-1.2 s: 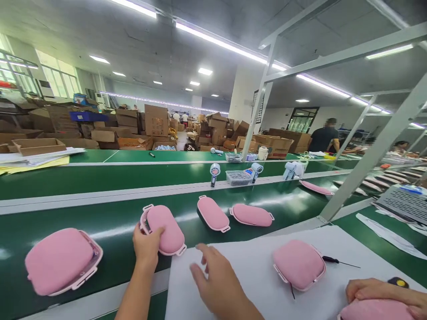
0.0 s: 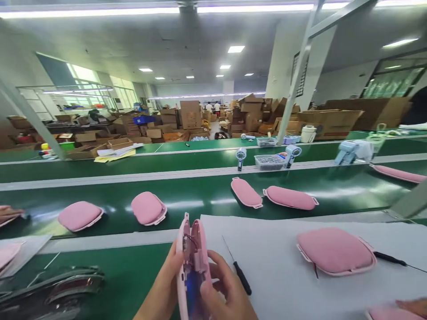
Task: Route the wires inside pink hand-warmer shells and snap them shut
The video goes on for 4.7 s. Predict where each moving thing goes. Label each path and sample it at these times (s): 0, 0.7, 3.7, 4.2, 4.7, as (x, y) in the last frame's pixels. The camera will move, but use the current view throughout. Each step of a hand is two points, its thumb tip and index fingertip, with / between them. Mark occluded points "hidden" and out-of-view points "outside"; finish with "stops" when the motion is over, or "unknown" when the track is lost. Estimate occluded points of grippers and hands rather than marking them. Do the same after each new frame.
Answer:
pink hand-warmer shell: (193, 271) (192, 296) (208, 316) outside outside
right hand: (202, 277)/(203, 253) (215, 289)/(202, 271) (221, 278)/(210, 274) (211, 276)/(211, 280) (213, 292)/(201, 308)

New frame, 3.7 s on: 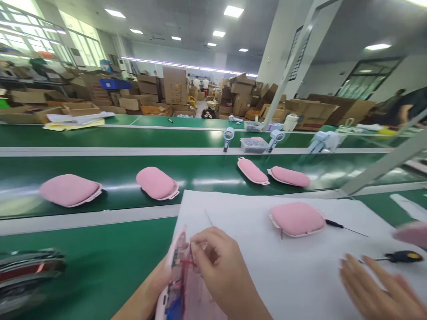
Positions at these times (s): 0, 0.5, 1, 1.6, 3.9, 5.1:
pink hand-warmer shell: (187, 283) (193, 290) (186, 296) (184, 298) (174, 309) (180, 312)
left hand: (173, 260)/(190, 245) (176, 259)/(196, 250) (170, 276)/(196, 251) (167, 276)/(189, 245) unknown
right hand: (202, 249)/(190, 246) (192, 248)/(191, 252) (192, 262)/(180, 277) (188, 279)/(188, 292) (252, 311)/(244, 262) (206, 312)/(206, 270)

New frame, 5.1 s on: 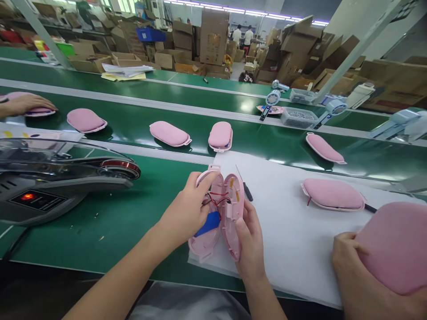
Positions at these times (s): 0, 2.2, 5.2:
pink hand-warmer shell: (217, 213) (224, 198) (211, 263)
left hand: (206, 201)/(221, 173) (207, 192)/(208, 167) unknown
right hand: (238, 216)/(238, 197) (262, 224)/(262, 198) (271, 253)/(259, 225)

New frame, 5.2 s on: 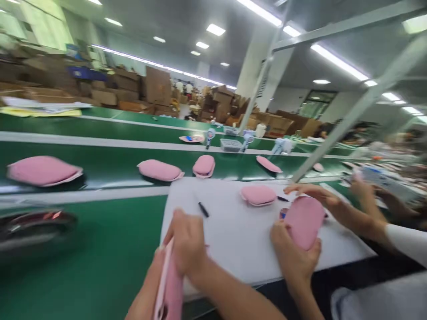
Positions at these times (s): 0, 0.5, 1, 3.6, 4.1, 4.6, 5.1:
pink hand-warmer shell: (170, 280) (147, 288) (117, 299) (196, 152) stops
pink hand-warmer shell: (160, 170) (160, 170) (160, 170) (169, 158) (163, 157) (155, 231) (168, 236)

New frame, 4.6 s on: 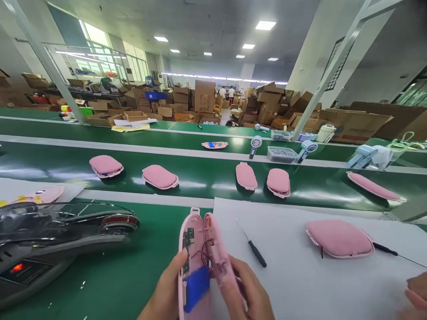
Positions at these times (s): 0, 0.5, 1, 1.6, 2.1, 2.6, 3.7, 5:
pink hand-warmer shell: (202, 265) (213, 272) (214, 266) (219, 267) (219, 270) (215, 267) (217, 271) (219, 270)
left hand: (191, 251)/(212, 250) (197, 245)/(215, 254) (200, 243)/(218, 254) (207, 240)/(218, 251) (208, 242)/(218, 256) (201, 247)/(213, 244) (214, 246)/(217, 235) unknown
right hand: (233, 274)/(226, 259) (242, 283)/(234, 259) (236, 251)/(224, 255) (260, 272)/(237, 270) (245, 270)/(234, 281) (215, 256)/(219, 258) (214, 250)/(211, 256) (221, 258)/(228, 266)

